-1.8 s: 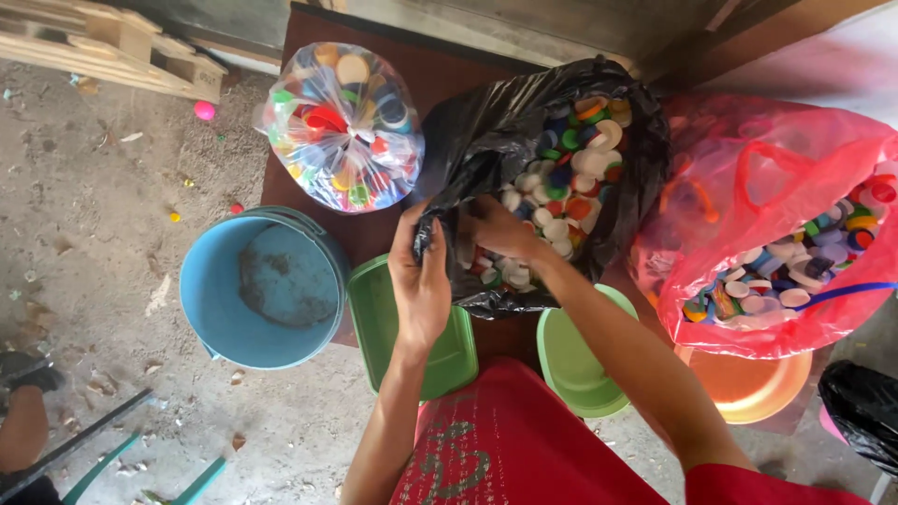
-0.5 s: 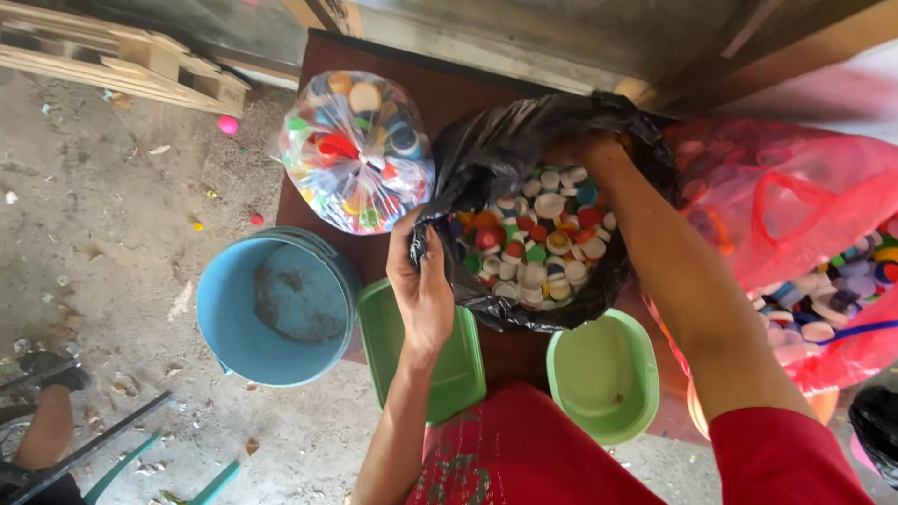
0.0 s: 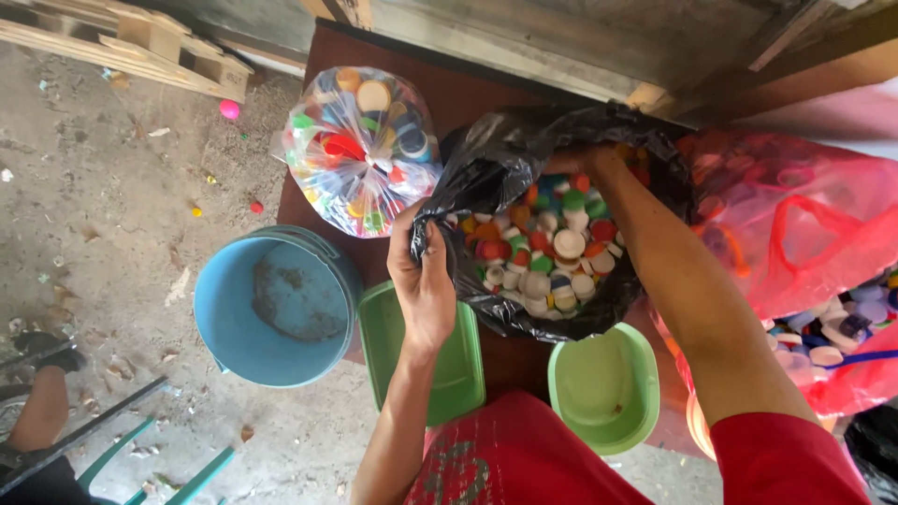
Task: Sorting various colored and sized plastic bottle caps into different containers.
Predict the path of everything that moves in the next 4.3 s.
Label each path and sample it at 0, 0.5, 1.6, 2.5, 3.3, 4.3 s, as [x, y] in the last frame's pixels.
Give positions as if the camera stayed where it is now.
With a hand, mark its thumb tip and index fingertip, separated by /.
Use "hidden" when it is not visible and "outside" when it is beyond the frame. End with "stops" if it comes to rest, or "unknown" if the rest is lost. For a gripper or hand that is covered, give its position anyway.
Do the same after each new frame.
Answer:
black plastic bag of bottle caps: [558, 222] [549, 231] [545, 252] [533, 260] [533, 260] [551, 256]
left hand: [434, 227]/[439, 211] [422, 242]/[422, 223] [455, 259]/[468, 240] [462, 266]/[472, 244] [451, 282]/[459, 264] [460, 302]/[469, 284]
right hand: [528, 208]/[527, 201] [533, 334]/[491, 269] [577, 197]/[596, 175] [578, 217]/[576, 228] [564, 329]/[549, 320] [568, 256]/[532, 250]

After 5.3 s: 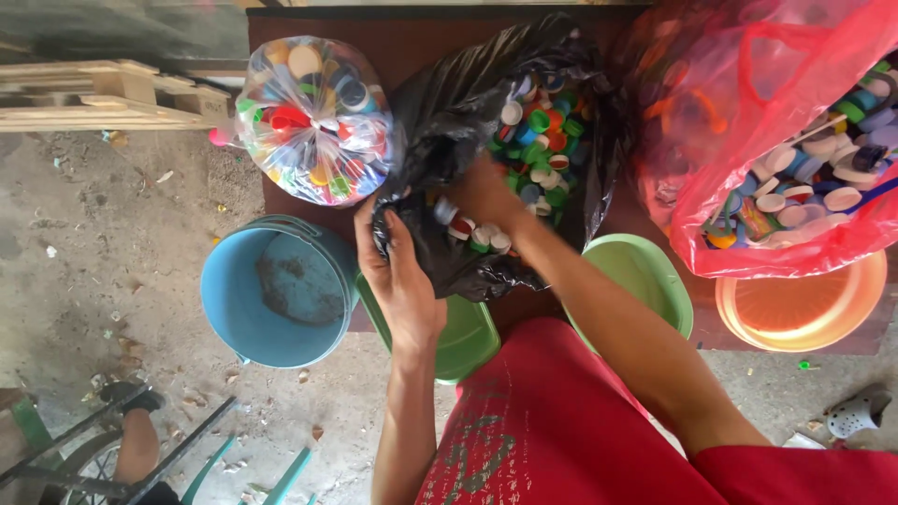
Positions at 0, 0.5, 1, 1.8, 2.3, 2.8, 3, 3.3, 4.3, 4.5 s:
black plastic bag of bottle caps: [502, 157] [498, 158] [486, 157] [494, 157] [484, 166] [490, 182] [483, 175] [490, 166] [500, 155] [501, 154]
left hand: [393, 216]/[398, 196] [361, 214]/[364, 192] [360, 214]/[358, 191] [380, 214]/[380, 195] [360, 221]/[335, 192] [347, 212]/[368, 198] [350, 214]/[380, 200] [403, 229]/[379, 233] [379, 210]/[381, 201] [372, 196]/[379, 187]
right hand: [434, 188]/[443, 143] [500, 183]/[486, 157] [476, 123]/[496, 114] [492, 154]/[486, 111] [574, 173]/[614, 119] [389, 141]/[377, 130] [382, 132]/[394, 134] [362, 121]/[361, 112] [386, 115]/[395, 121] [371, 113]/[372, 115]

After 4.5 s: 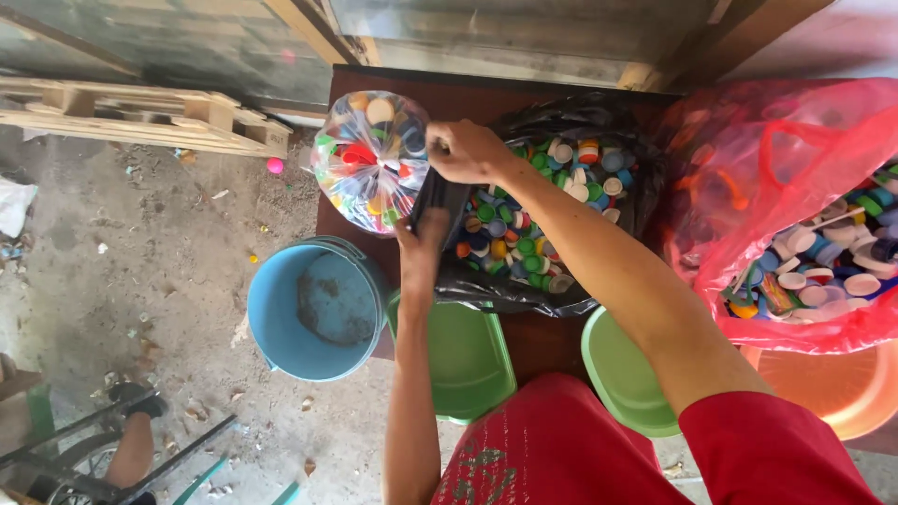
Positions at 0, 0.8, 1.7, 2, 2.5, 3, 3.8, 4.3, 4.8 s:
black plastic bag of bottle caps: [544, 205] [553, 198] [540, 187] [553, 177] [552, 205] [563, 200] [555, 212] [551, 215] [557, 221]
left hand: [421, 223]/[427, 217] [490, 176]/[464, 150] [460, 81]/[448, 95] [489, 221]/[430, 218] [451, 281]/[461, 275] [481, 206]/[418, 201] [468, 212]/[433, 205] [432, 228]/[431, 218] [452, 255]/[445, 253]
right hand: [436, 152]/[436, 154] [581, 76]/[583, 69] [657, 79]/[669, 61] [585, 233]/[647, 218] [657, 272]/[646, 253] [653, 281]/[703, 280] [462, 167]/[458, 156] [473, 173]/[465, 178] [463, 160]/[458, 171]

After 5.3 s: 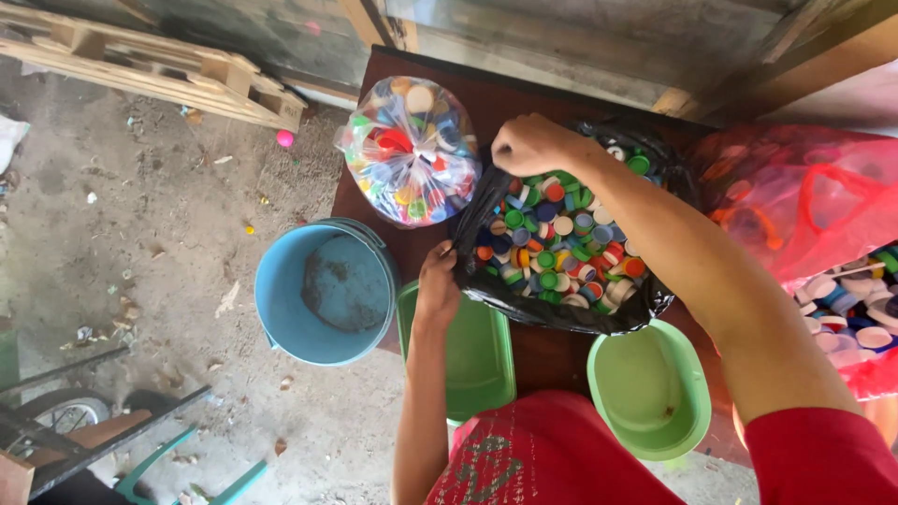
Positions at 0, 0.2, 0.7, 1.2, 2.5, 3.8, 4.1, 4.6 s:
black plastic bag of bottle caps: [572, 227] [582, 231] [570, 221] [579, 218] [588, 210] [588, 222] [588, 219] [599, 178]
left hand: [453, 251]/[457, 241] [467, 233]/[462, 245] [462, 246]/[458, 240] [541, 133]/[544, 104] [507, 219]/[525, 195] [463, 298]/[483, 298] [463, 313]/[479, 305] [422, 362]/[414, 352]
right hand: [507, 159]/[510, 171] [493, 150]/[488, 152] [553, 119]/[543, 109] [654, 138]/[667, 127] [670, 244]/[694, 198] [552, 351]/[554, 336] [576, 299]/[560, 294] [590, 239]/[575, 224]

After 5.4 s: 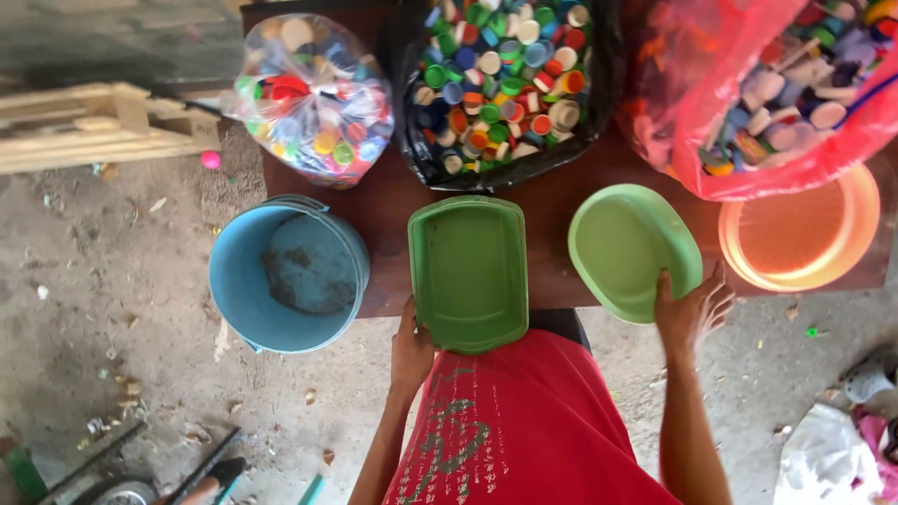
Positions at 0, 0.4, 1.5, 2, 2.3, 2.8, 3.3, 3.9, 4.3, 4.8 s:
light green oval container: [634, 254] [611, 242] [603, 251] stops
round orange bowl: [798, 224] [798, 224] [786, 217] [724, 233] stops
blue plastic bucket: [289, 274] [289, 274] [289, 274] [281, 278] [307, 277] [310, 285] stops
left hand: [423, 322]/[414, 288] [430, 313]/[421, 279] [306, 358]/[308, 342] [311, 334]/[282, 341] [338, 333]/[307, 342] [372, 363]/[358, 362] [435, 382]/[437, 385] [382, 400]/[386, 396] [377, 401]/[382, 399] [370, 395]/[365, 389]
right hand: [662, 271]/[698, 259] [632, 295]/[641, 278] [734, 233]/[740, 235] [695, 280]/[721, 281] [690, 281]/[713, 279] [715, 290]/[725, 292] [720, 216]/[742, 203] [437, 130]/[430, 59] [453, 107]/[439, 42] [445, 62]/[452, 40]

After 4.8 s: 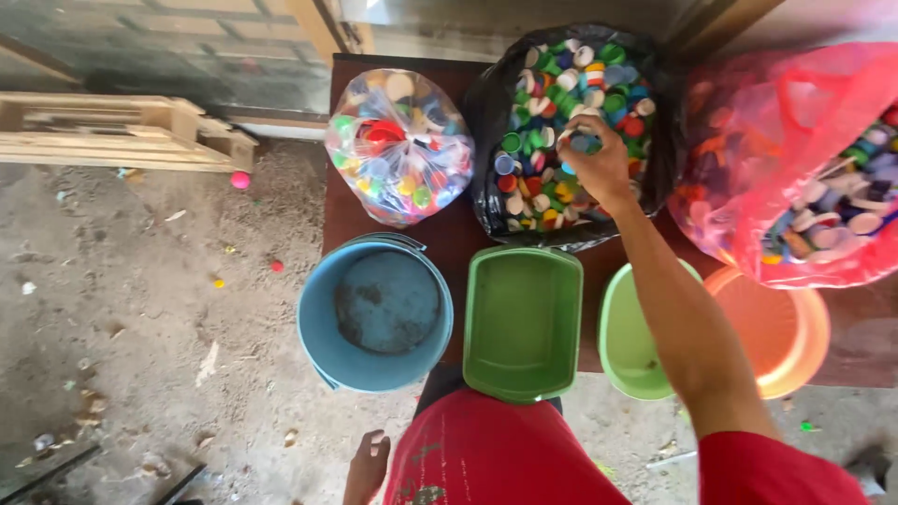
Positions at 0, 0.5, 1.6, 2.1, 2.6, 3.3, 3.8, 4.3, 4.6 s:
handful of colorful bottle caps: hidden hidden [597, 141] [579, 168] [549, 207] [507, 241] [521, 254] [544, 262] [548, 264]
left hand: [384, 438]/[376, 431] [516, 358]/[522, 353] [565, 115]/[592, 112] [537, 146]/[559, 140] [507, 188]/[538, 171] [467, 224]/[487, 221] [479, 233]/[501, 230] [509, 238]/[533, 222] [514, 236]/[540, 224]
right hand: [560, 145]/[569, 128] [649, 120]/[642, 116] [649, 123]/[624, 114] [643, 158]/[632, 141] [601, 196]/[599, 174] [557, 221]/[551, 198] [573, 224]/[571, 202] [588, 229]/[591, 199] [624, 235]/[623, 205]

